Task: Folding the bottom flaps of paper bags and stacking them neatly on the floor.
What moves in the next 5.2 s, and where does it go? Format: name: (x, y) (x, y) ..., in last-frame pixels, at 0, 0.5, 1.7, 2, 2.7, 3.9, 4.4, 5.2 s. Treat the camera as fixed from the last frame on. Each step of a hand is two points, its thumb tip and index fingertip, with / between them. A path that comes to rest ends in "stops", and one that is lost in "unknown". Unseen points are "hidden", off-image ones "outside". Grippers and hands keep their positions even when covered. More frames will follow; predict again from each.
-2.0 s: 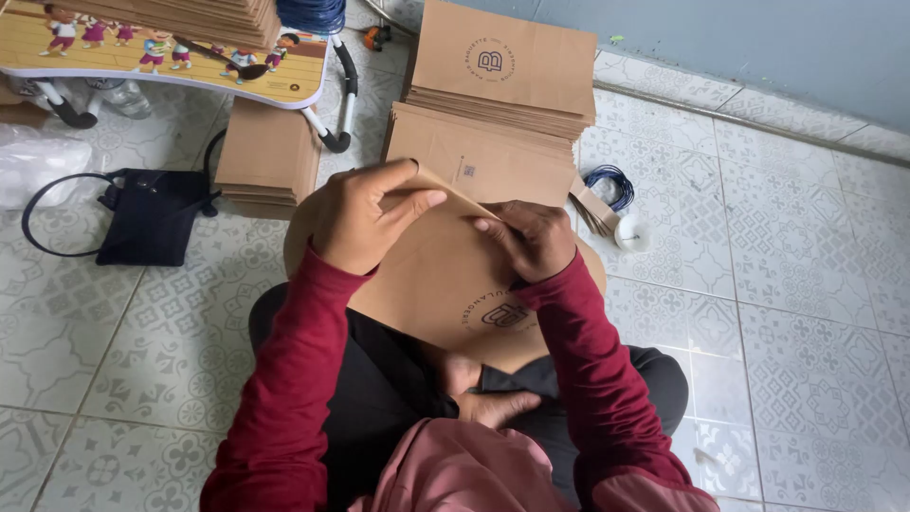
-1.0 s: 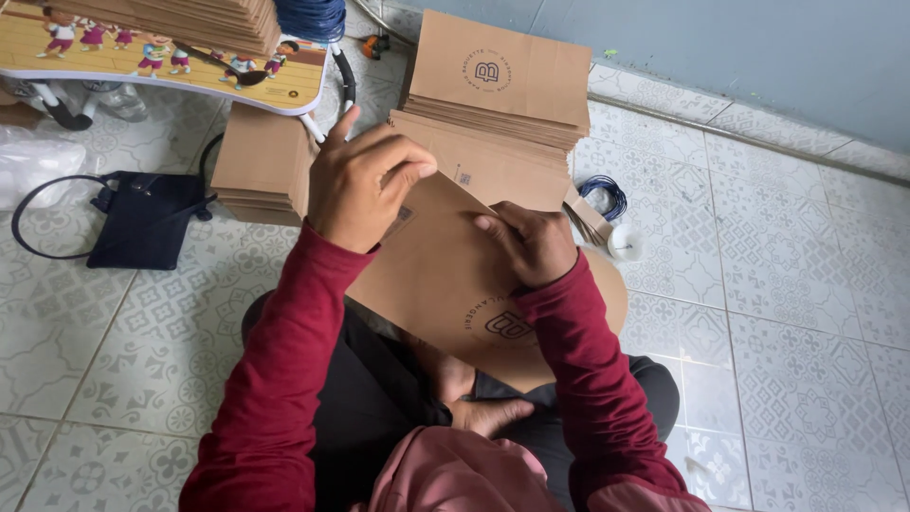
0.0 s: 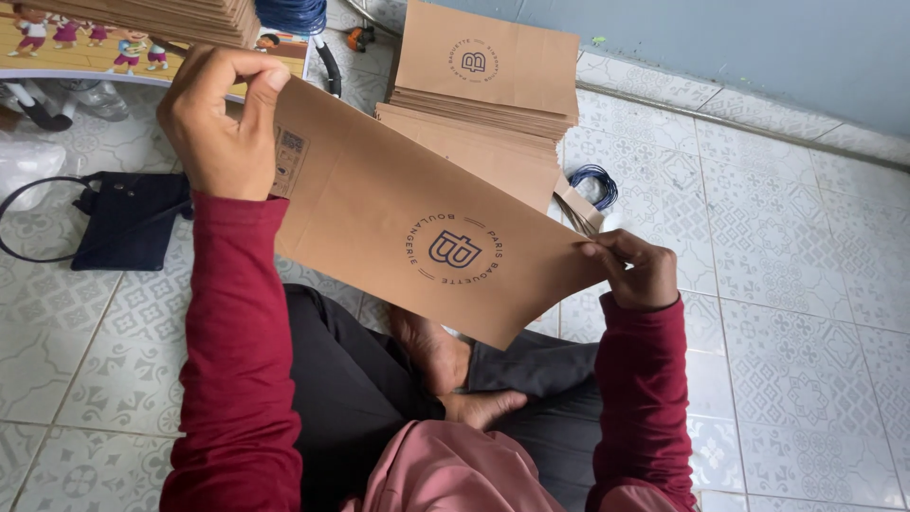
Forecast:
brown paper bag with logo: (412, 220) (426, 230) (485, 246) (469, 227) (480, 239) (462, 259) stops
left hand: (274, 57)/(275, 74) (270, 72)/(294, 69) (400, 156)/(403, 169) (399, 120)/(409, 143) (400, 274)/(421, 270) (459, 295)/(453, 264) (488, 236)/(473, 208) (488, 216)/(476, 187)
right hand: (586, 248)/(589, 246) (610, 241)/(614, 242) (676, 191)/(669, 191) (616, 216)/(629, 202) (492, 281)/(471, 264) (459, 339)/(445, 324) (458, 335)/(445, 320) (463, 349)/(451, 329)

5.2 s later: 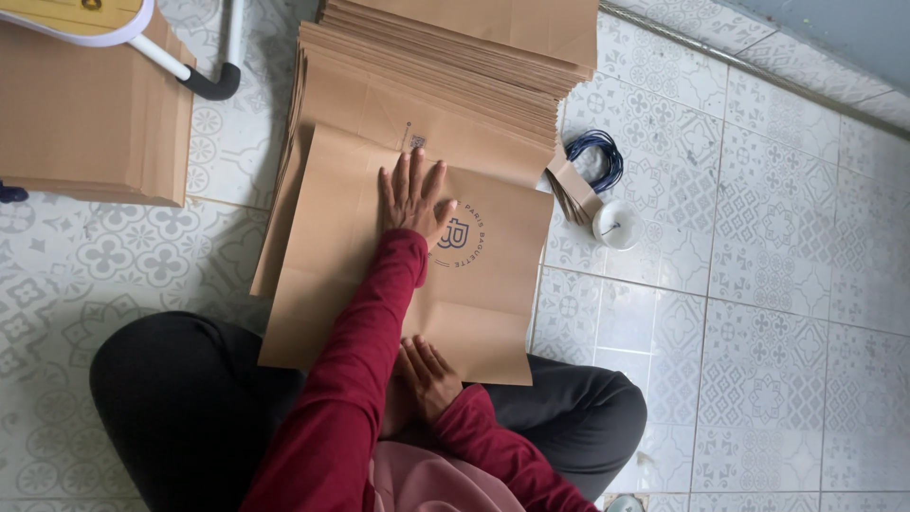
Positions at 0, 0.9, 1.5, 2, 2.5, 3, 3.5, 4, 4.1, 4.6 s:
left hand: (454, 202)/(441, 159) (392, 178)/(394, 144) (357, 164)/(354, 131) (355, 165)/(344, 134) (353, 165)/(342, 134) (353, 166)/(338, 133) (345, 159)/(321, 127) (350, 161)/(336, 129) (353, 163)/(338, 130) (359, 164)/(344, 130)
right hand: (413, 372)/(399, 349) (502, 197)/(511, 177) (487, 193)/(497, 175) (372, 169)/(375, 152) (460, 184)/(465, 166) (518, 199)/(537, 183) (349, 164)/(344, 131) (394, 165)/(394, 140) (439, 178)/(443, 158) (539, 194)/(555, 187)

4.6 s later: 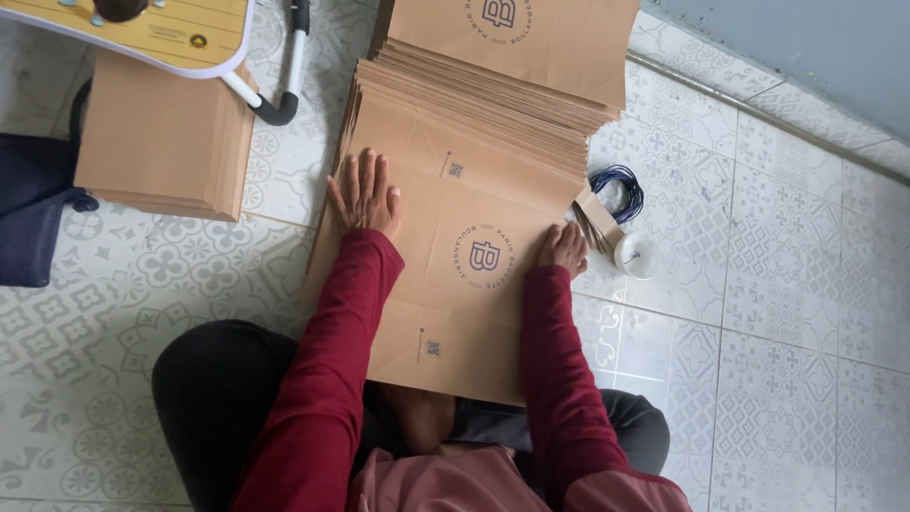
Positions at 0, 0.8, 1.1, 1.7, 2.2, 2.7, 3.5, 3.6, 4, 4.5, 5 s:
brown paper bag with logo: (444, 282) (484, 257) (531, 306) (554, 226) (490, 294) (484, 290) (444, 276) (443, 277) (456, 288) (478, 309) (507, 279)
left hand: (394, 190)/(382, 158) (438, 190)/(406, 130) (536, 187)/(538, 180) (374, 235)/(358, 253) (379, 358)/(389, 329) (365, 351)/(373, 309) (342, 288)/(369, 268) (332, 279)/(351, 260) (348, 288)/(352, 261) (417, 321)/(397, 330) (424, 308)/(419, 274)
right hand: (558, 224)/(572, 218) (655, 172)/(654, 182) (780, 230)/(774, 241) (628, 305)/(629, 271) (647, 320)/(653, 296) (636, 323)/(634, 296) (538, 355)/(537, 319) (539, 362)/(538, 322) (547, 369)/(552, 321) (562, 330)/(567, 326) (575, 288)/(586, 274)

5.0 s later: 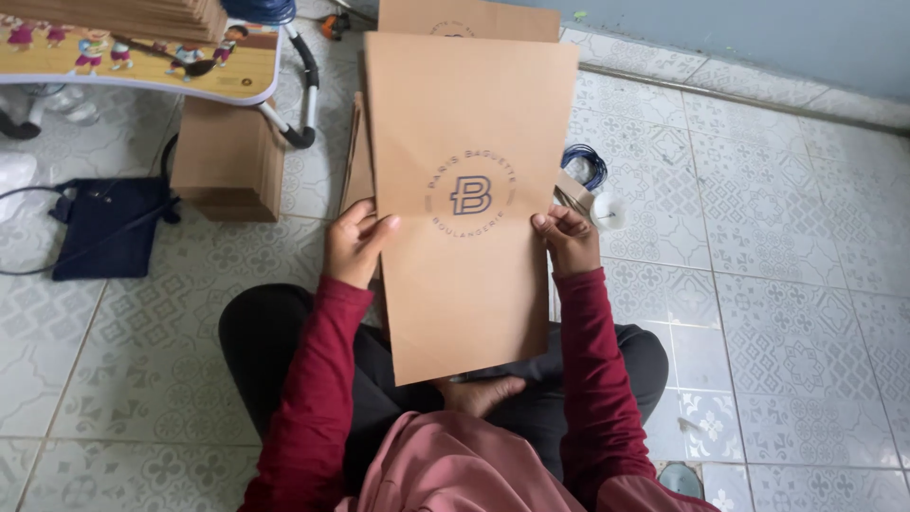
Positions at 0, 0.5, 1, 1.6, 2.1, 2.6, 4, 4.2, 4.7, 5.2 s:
brown paper bag with logo: (469, 206) (480, 206) (445, 195) (455, 195) (459, 192) (483, 190) (459, 207) (460, 206) (452, 207) (447, 209)
left hand: (401, 219)/(396, 198) (402, 218)/(402, 231) (391, 208)/(382, 194) (380, 218)/(378, 218) (404, 211)/(395, 206) (411, 225)/(409, 205) (356, 228)/(353, 223) (356, 230)/(355, 223) (356, 237)/(354, 228) (382, 248)/(379, 216)
right hand: (534, 217)/(542, 207) (545, 218)/(550, 212) (535, 223)/(549, 221) (518, 217)/(527, 232) (528, 217)/(538, 231) (530, 178)/(541, 157) (443, 257)/(425, 251) (438, 254)/(429, 249) (382, 243)/(370, 224) (385, 249)/(376, 229)

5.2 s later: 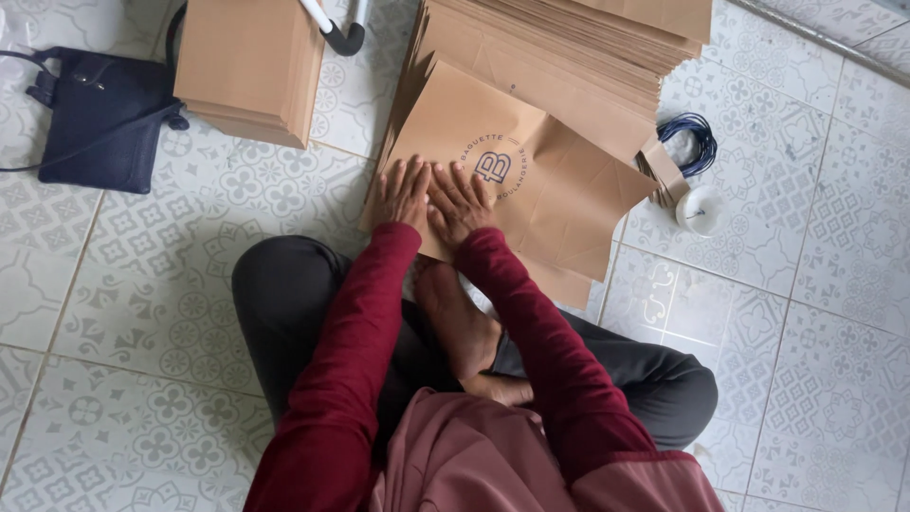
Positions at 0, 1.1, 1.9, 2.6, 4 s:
left hand: (424, 203)/(428, 165) (481, 220)/(469, 173) (477, 222)/(485, 182) (493, 236)/(486, 182) (393, 178)/(381, 170)
right hand: (428, 209)/(422, 182) (515, 246)/(513, 229) (476, 219)/(489, 193) (556, 258)/(577, 240) (470, 236)/(475, 199)

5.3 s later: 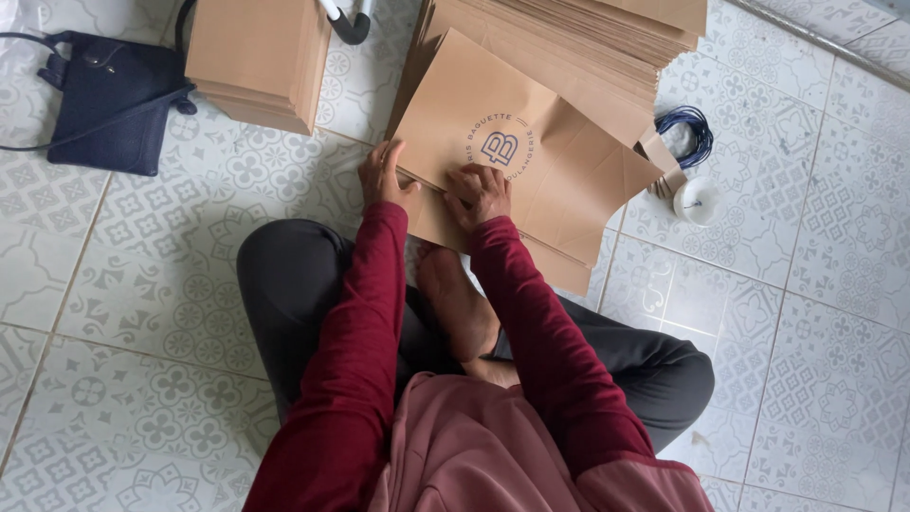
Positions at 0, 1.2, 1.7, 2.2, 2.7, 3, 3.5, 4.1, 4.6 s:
brown paper bag with logo: (518, 154) (511, 157) (511, 159) (517, 155) (517, 156) (518, 155) (515, 153) (515, 160) (508, 179)
left hand: (420, 186)/(406, 140) (443, 191)/(446, 163) (447, 181)/(446, 158) (431, 174)/(426, 142) (441, 179)/(430, 141) (436, 174)/(430, 143) (445, 180)/(438, 143) (441, 186)/(437, 149) (439, 209)/(460, 153)
right hand: (447, 199)/(451, 172) (450, 194)/(446, 191) (450, 195)/(448, 196) (447, 191)/(447, 191) (453, 196)/(446, 186) (456, 193)/(448, 180) (448, 194)/(443, 189) (464, 213)/(461, 189) (479, 203)/(479, 208)

